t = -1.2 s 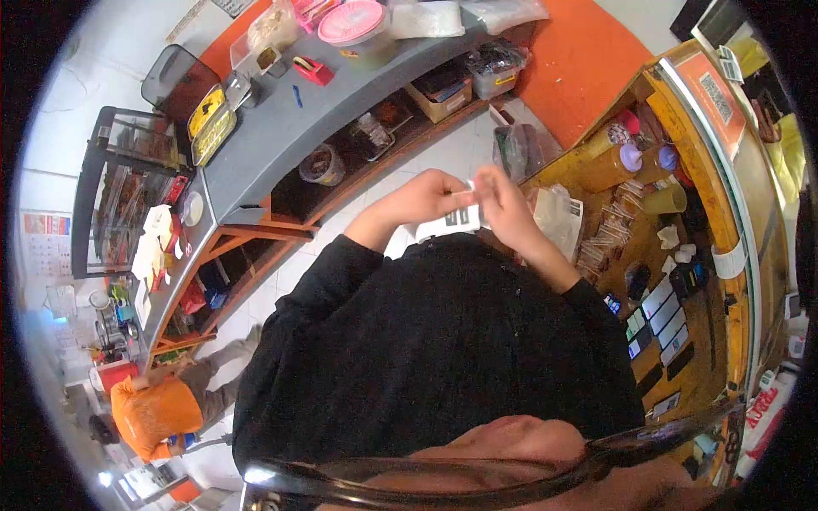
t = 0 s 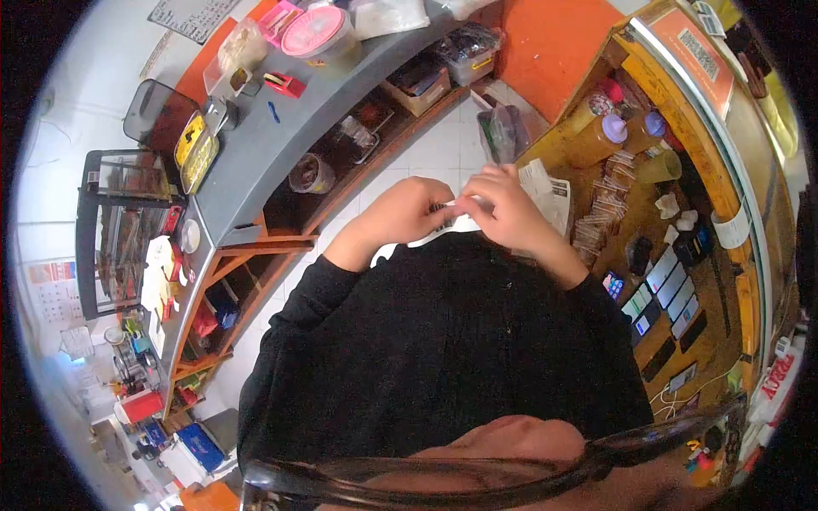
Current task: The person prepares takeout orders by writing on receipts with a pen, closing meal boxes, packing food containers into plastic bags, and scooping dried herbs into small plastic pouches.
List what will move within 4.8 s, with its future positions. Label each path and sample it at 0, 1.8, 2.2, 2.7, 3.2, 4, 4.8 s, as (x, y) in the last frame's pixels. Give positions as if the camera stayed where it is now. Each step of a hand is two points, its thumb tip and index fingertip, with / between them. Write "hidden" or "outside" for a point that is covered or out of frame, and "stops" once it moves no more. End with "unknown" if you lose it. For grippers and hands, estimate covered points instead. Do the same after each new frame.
white printed receipt: (458, 222) (334, 201) (245, 271) (182, 327) (151, 315) (86, 296) (84, 303)
white printed receipt: hidden hidden hidden hidden (150, 324) (165, 360) (144, 340)
left hand: (461, 216)/(448, 210) (329, 213)/(327, 214) (240, 282)/(239, 276) (179, 333)/(177, 330) (147, 323)/(152, 330) (157, 356)/(155, 355) (142, 341)/(139, 339)
right hand: (463, 203)/(469, 205) (733, 215)/(733, 203) (256, 247)/(242, 231) (182, 314)/(182, 312) (152, 321)/(147, 317) (82, 293)/(79, 292) (85, 302)/(81, 301)

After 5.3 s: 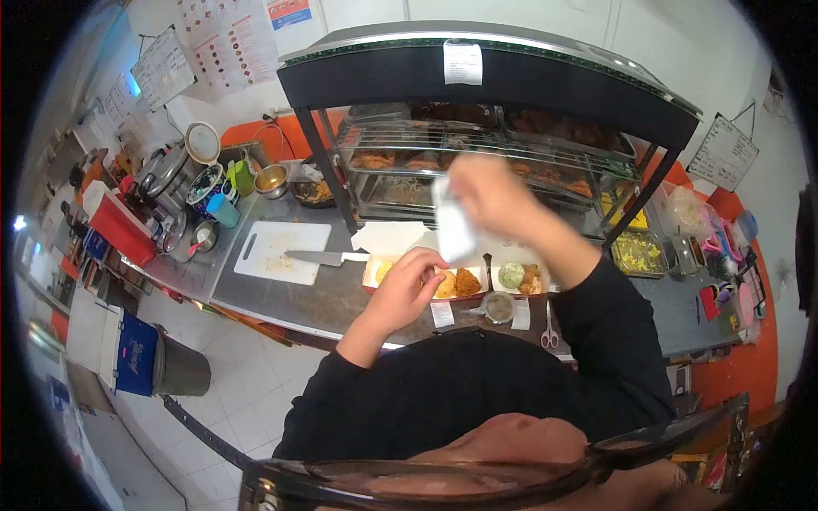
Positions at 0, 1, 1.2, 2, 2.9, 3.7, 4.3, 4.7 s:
white printed receipt: (452, 222) (506, 65) (518, 70) hidden hidden hidden hidden hidden
order receipt with black header: (520, 314) (520, 314) (520, 314) (520, 314) (522, 323) (546, 292) (677, 283) (718, 289)
red meal box with green rice and chicken: (519, 276) (519, 276) (519, 276) (519, 276) (519, 276) (558, 280) (623, 304) (655, 317)
small lidded plastic cup of brown liquid: (497, 308) (497, 308) (497, 308) (510, 313) (674, 293) stops
left hand: (437, 278)/(438, 267) (417, 314)/(422, 296) (421, 317)/(427, 298) (463, 331)/(464, 326) (517, 334)/(513, 315) (526, 322)/(534, 286) (665, 303)/(668, 275) (711, 305)/(711, 282)
right hand: (465, 182)/(462, 180) (512, 63)/(514, 45) (561, 102)/(571, 69) (513, 327)/(513, 295) (634, 277)/(639, 271) (590, 280)/(589, 288) (666, 330)/(662, 334) (676, 332)/(669, 337)

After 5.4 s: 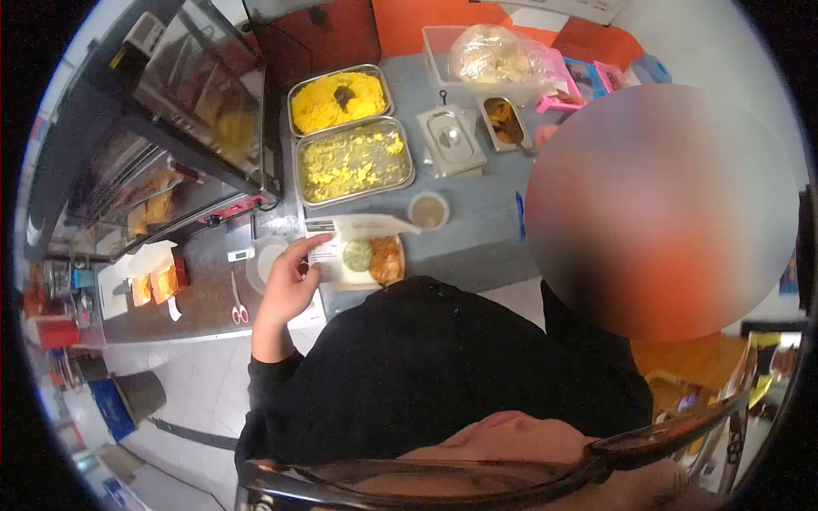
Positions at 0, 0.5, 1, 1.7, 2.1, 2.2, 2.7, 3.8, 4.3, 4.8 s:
order receipt with black header: (322, 250) (396, 167) (375, 237) (339, 369) (400, 320) (413, 309) (463, 266) (470, 253) (461, 255) (459, 251)
blue pen: (520, 215) (520, 215) (520, 215) (520, 215) (520, 215) (520, 215) (520, 215) (520, 215) (520, 215) (491, 247)
small clear packet of crackers: hidden hidden hidden (463, 154) (463, 269) (501, 219) hidden hidden (340, 253) (340, 253)
orange sauce sachet: hidden hidden hidden hidden hidden hidden hidden (588, 95) (376, 247) (376, 247)
left hand: (315, 269)/(328, 238) (396, 209)/(376, 149) (386, 283)/(354, 217) (335, 376)/(327, 349) (370, 295)/(362, 303) (363, 275)/(347, 290) (455, 278)/(456, 259) (467, 272)/(453, 250) (461, 273)/(451, 249) (461, 271)/(448, 244)
right hand: (543, 132)/(535, 133) (502, 77)/(503, 72) (528, 48)/(529, 50) (479, 167)/(456, 151) (460, 279)/(454, 265) (509, 217)/(502, 206) (594, 53)/(594, 51) (583, 93)/(584, 94) (467, 235)/(466, 236) (476, 249)/(480, 249)

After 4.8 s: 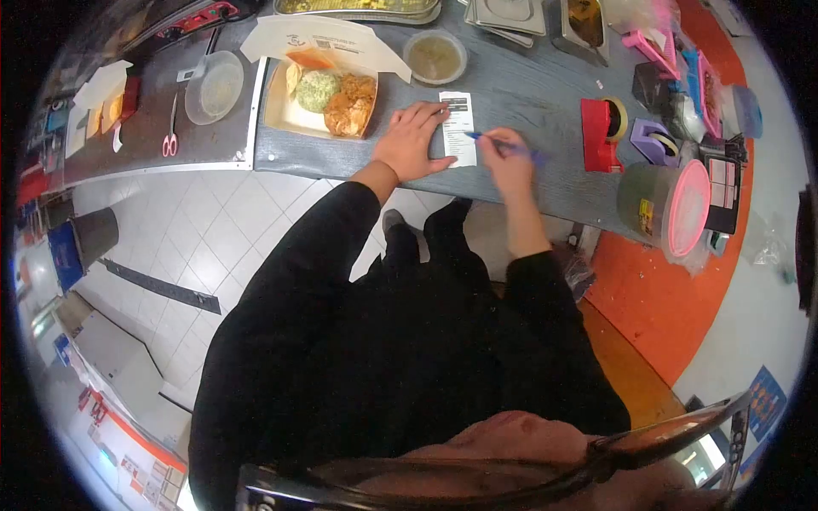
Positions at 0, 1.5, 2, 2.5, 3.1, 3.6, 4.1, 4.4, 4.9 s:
order receipt with black header: (458, 129) (458, 128) (457, 128) (457, 127) (457, 125) (511, 102) stops
red meal box with green rice and chicken: (322, 98) (322, 98) (322, 98) (322, 98) (322, 98) (336, 100) (348, 95) (360, 97) (359, 107)
blue pen: (504, 146) (491, 169) (497, 176) (495, 179) (466, 130) (524, 95) (525, 103) stops
right hand: (483, 138)/(487, 141) (474, 155)/(479, 154) (477, 161)/(484, 162) (476, 162)/(481, 163) (465, 141)/(485, 112) (520, 107)/(538, 97) (358, 103)/(385, 104) (373, 92)/(379, 105) (361, 107)/(386, 87)

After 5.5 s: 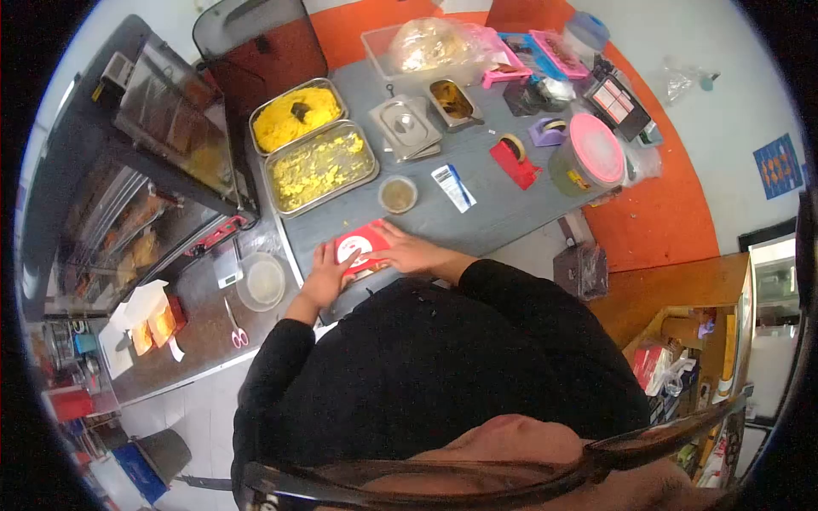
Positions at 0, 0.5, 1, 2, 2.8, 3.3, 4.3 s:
order receipt with black header: (452, 188) (452, 188) (452, 188) (452, 188) (456, 189) (394, 235) (335, 271)
red meal box with green rice and chicken: (362, 250) (348, 259) (346, 260) (354, 253) (336, 263) (336, 263) (343, 258)
left hand: (355, 280)/(360, 251) (374, 273)/(350, 257) (373, 273)/(350, 256) (364, 281)/(359, 261) (442, 186)/(431, 177) (379, 235)/(372, 212) (341, 286)/(322, 270)
right hand: (383, 267)/(366, 256) (538, 160)/(539, 159) (540, 184)/(536, 187) (402, 247)/(407, 242) (538, 187)/(534, 187) (543, 183)/(536, 174) (330, 277)/(343, 273)

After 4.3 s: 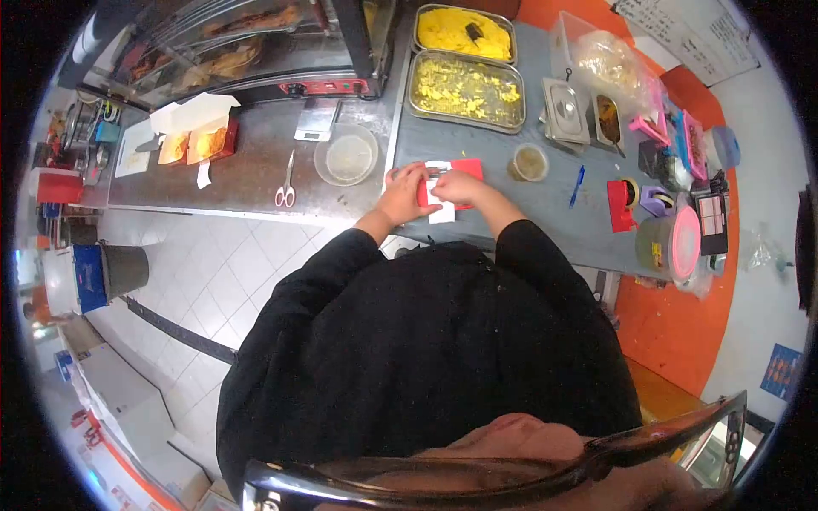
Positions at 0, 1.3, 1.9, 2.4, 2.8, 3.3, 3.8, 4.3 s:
order receipt with black header: (440, 192) (570, 193) (563, 195) stops
small curled receipt: (203, 175) (203, 175) (203, 175) (201, 172) (143, 169) (166, 163) (205, 153) (275, 142)
red meal box with green rice and chicken: (447, 184) (566, 191) (559, 194) stops
red meal box with yellow rice and chicken: (211, 142) (211, 142) (211, 142) (207, 148) (235, 145) (278, 131) (311, 130) (344, 151)
red meal box with yellow rice and chicken: (174, 148) (174, 148) (174, 148) (174, 148) (176, 150) (207, 151) (243, 142) (302, 151)
small lidded plastic cup of brown liquid: (528, 162) (619, 196) hidden hidden hidden (553, 176) stops
left hand: (437, 208)/(428, 182) (539, 196)/(527, 173) (234, 205)/(225, 206) (200, 179)/(196, 175) (160, 161)/(153, 164) (189, 162)/(189, 166) (212, 145)/(218, 144) (257, 132)/(273, 132)
right hand: (430, 193)/(441, 197) (599, 196)/(610, 183) (439, 182)/(437, 175) (229, 129)/(241, 131) (285, 130)/(290, 132) (370, 158)/(370, 160) (421, 165)/(433, 165) (438, 173)/(448, 161)

